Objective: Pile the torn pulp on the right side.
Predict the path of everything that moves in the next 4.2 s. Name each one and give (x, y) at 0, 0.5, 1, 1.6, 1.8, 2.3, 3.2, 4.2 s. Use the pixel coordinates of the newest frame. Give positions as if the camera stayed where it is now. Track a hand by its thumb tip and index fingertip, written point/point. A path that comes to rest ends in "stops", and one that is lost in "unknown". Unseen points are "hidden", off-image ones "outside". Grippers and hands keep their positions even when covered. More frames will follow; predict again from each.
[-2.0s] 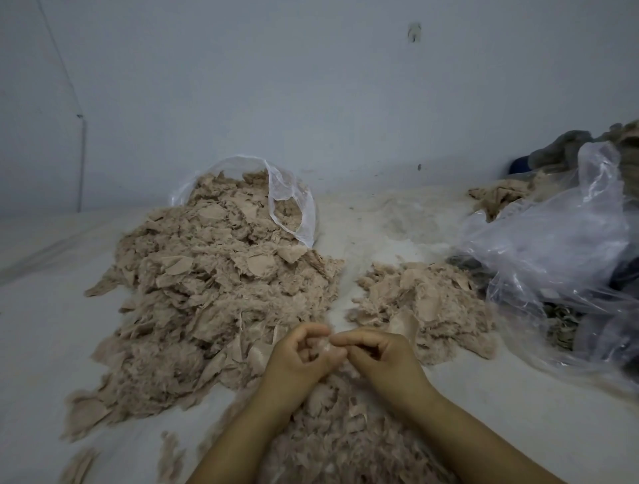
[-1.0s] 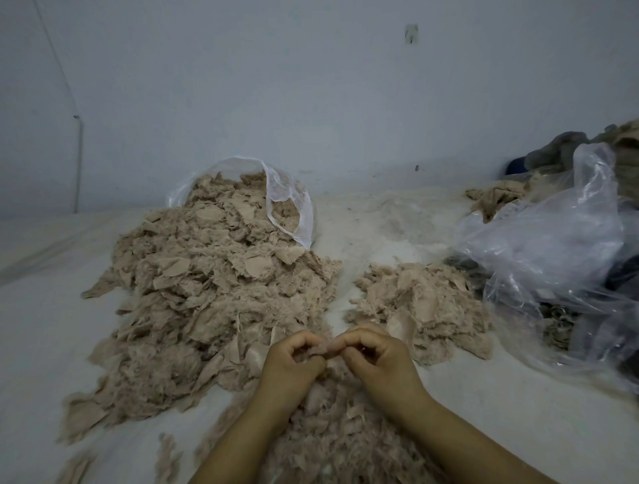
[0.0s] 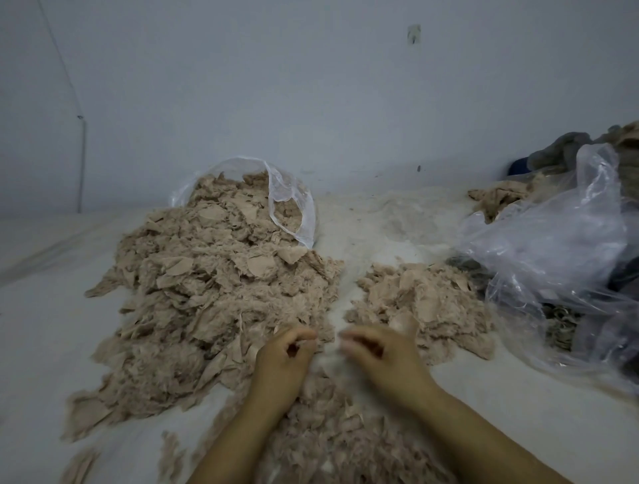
fluffy clump of beige pulp: (318, 399) (329, 394) (329, 383) (324, 380) (329, 383) (328, 381) (326, 383) (330, 393)
left hand: (311, 338)/(321, 334) (341, 353)/(345, 347) (340, 343)/(339, 349) (301, 327)/(310, 343) (317, 336)/(328, 353) (331, 329)/(332, 326) (308, 317)/(315, 342) (342, 344)/(340, 342)
right hand: (338, 344)/(331, 336) (327, 380)/(338, 380) (328, 367)/(340, 343) (337, 353)/(324, 356) (327, 358)/(321, 357) (337, 349)/(332, 344) (350, 338)/(349, 325) (335, 344)/(337, 341)

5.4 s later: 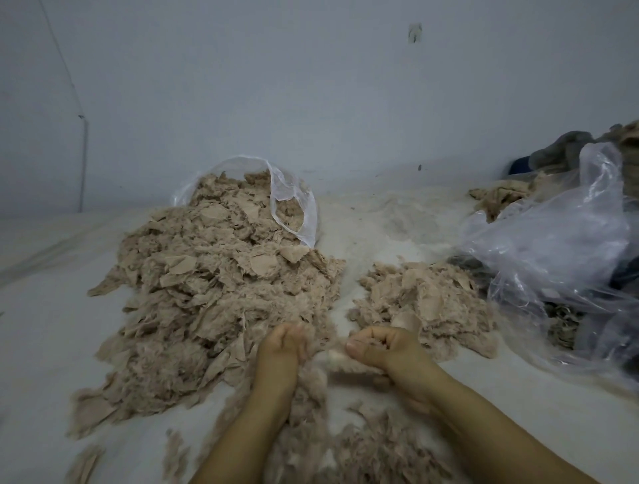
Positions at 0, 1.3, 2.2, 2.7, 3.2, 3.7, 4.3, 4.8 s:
small heap of torn beige pulp: (425, 306) (425, 306) (425, 306) (425, 306) (425, 306) (425, 306) (426, 307) (421, 294)
fluffy clump of beige pulp: (305, 399) (311, 420) (311, 420) (311, 420) (311, 420) (311, 420) (311, 420) (298, 421)
ragged beige pulp piece: (349, 361) (343, 349) (339, 348) (339, 350) (350, 345) (371, 337) (373, 342) hidden
left hand: (299, 320)/(306, 345) (308, 324)/(310, 343) (333, 335)/(338, 329) (321, 329)/(333, 339) (354, 351)/(338, 331) (341, 339)/(335, 322) (341, 359)/(348, 363) (313, 403)/(328, 371)
right hand: (343, 345)/(348, 353) (352, 326)/(356, 338) (343, 344)/(342, 338) (349, 332)/(365, 367) (345, 339)/(347, 340) (371, 317)/(378, 328) (373, 338)/(361, 324) (388, 308)/(378, 294)

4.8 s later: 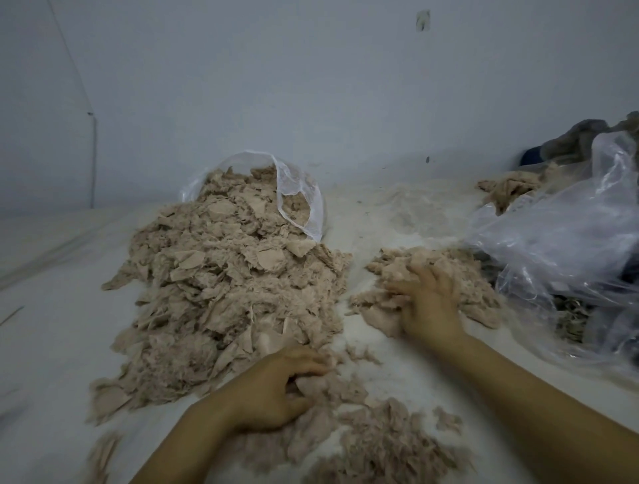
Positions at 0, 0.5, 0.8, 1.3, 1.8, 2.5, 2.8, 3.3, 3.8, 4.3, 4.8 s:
fluffy clump of beige pulp: (305, 411) (317, 408) (330, 391) (335, 384) (334, 392) (338, 393) (331, 395) (325, 395) (329, 404) (333, 402) (323, 389)
left hand: (320, 394)/(334, 363) (338, 344)/(315, 356) (338, 324)/(333, 322) (329, 320)/(330, 338) (336, 321)/(330, 330) (342, 328)/(353, 332) (325, 328)/(333, 330) (328, 318)/(328, 319) (356, 345)/(352, 342) (341, 326)/(358, 338) (326, 314)/(332, 337)
right hand: (394, 301)/(384, 287) (338, 359)/(356, 391) (351, 335)/(339, 349) (353, 337)/(366, 343) (348, 359)/(354, 344) (342, 356)/(351, 357) (351, 359)/(356, 361) (362, 330)/(368, 349) (371, 340)/(366, 331) (353, 338)/(368, 336) (391, 299)/(401, 282)

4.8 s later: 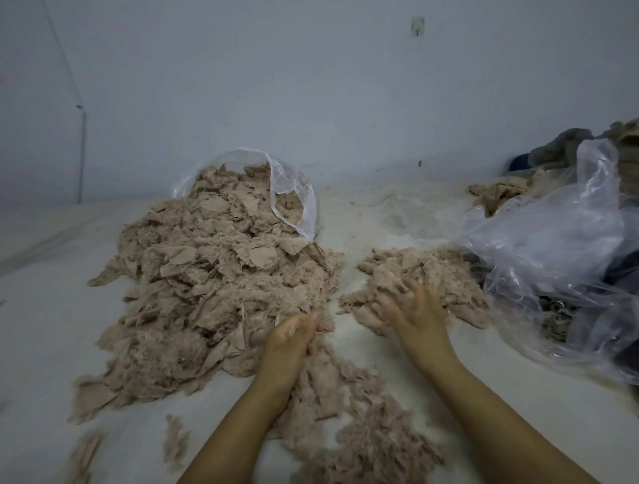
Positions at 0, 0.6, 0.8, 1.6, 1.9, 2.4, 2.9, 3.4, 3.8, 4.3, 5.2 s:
fluffy clump of beige pulp: (315, 384) (319, 388) (316, 379) (332, 382) (335, 381) (341, 382) (353, 373) (344, 367) (353, 369) (343, 369) (341, 364)
left hand: (318, 312)/(323, 335) (316, 317)/(333, 310) (303, 309)/(326, 301) (330, 327)/(349, 333) (339, 328)/(342, 341) (345, 333)/(352, 335) (356, 340)/(358, 351) (341, 328)/(344, 351) (351, 336)/(360, 348) (337, 331)/(345, 348) (337, 325)/(339, 342)
right hand: (382, 298)/(393, 281) (315, 379)/(326, 375) (319, 362)/(331, 375) (341, 343)/(342, 336) (342, 338)/(350, 342) (352, 342)/(349, 346) (356, 326)/(355, 334) (353, 345)/(344, 335) (361, 330)/(354, 337) (344, 344)/(351, 336) (345, 333)/(351, 322)

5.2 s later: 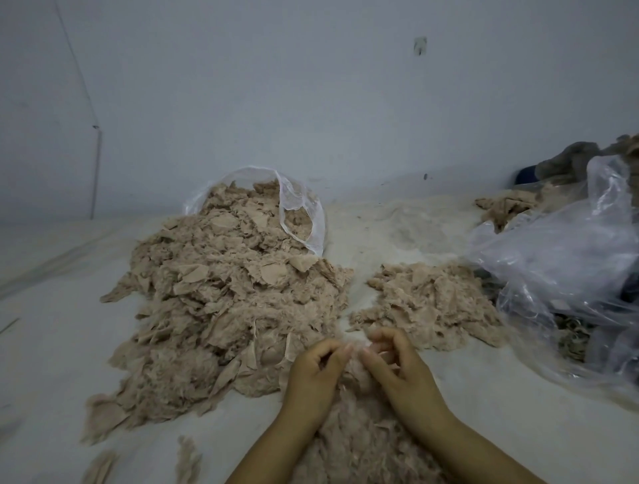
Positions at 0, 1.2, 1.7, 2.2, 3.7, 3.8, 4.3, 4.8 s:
fluffy clump of beige pulp: (354, 384) (345, 405) (342, 418) (342, 418) (344, 393) (347, 388) (341, 400) (327, 400)
rectangular beige pulp strip: (354, 359) (354, 363) (354, 364) (332, 352) (408, 306) stops
left hand: (350, 344)/(352, 362) (342, 336)/(348, 354) (345, 340)/(358, 354) (322, 327)/(333, 337) (315, 364)/(329, 365) (310, 359)/(326, 359) (351, 348)/(354, 367) (328, 330)/(337, 350)
right hand: (357, 352)/(364, 341) (367, 351)/(365, 356) (380, 333)/(379, 352) (380, 336)/(381, 345) (367, 350)/(371, 361) (377, 342)/(385, 359) (361, 347)/(373, 370) (365, 351)/(376, 364)

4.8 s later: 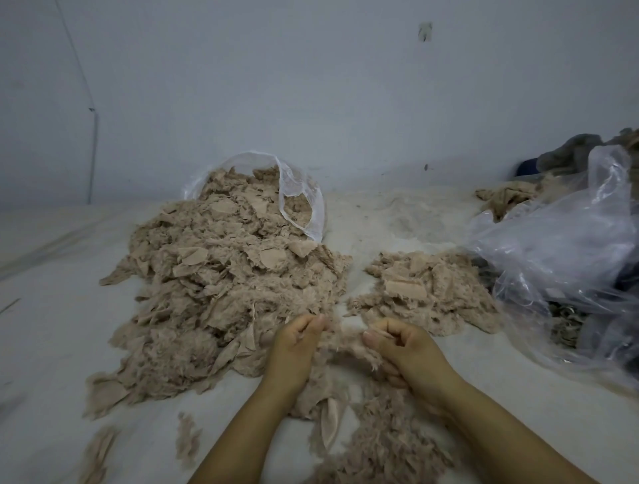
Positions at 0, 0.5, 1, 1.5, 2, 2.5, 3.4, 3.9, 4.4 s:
fluffy clump of beige pulp: (324, 379) (330, 390) (338, 392) (339, 398) (333, 362) (347, 372) (349, 383) (348, 395) (351, 395)
oval beige pulp flake: (354, 344) (349, 336) (353, 345) (372, 343) (443, 303) stops
flat beige pulp flake: hidden hidden hidden hidden hidden hidden (361, 351) (363, 342) (365, 338)
left hand: (326, 312)/(335, 332) (338, 321)/(345, 327) (344, 322)/(356, 340) (356, 338)/(359, 352) (332, 351)/(335, 318) (339, 324)/(349, 331) (357, 326)/(358, 341) (319, 308)/(330, 338) (359, 342)/(355, 363)
right hand: (362, 333)/(372, 345) (353, 354)/(352, 350) (354, 337)/(359, 354) (371, 324)/(363, 336) (339, 363)/(348, 359) (363, 328)/(367, 337) (358, 332)/(361, 348) (363, 326)/(370, 345) (362, 328)/(355, 333)

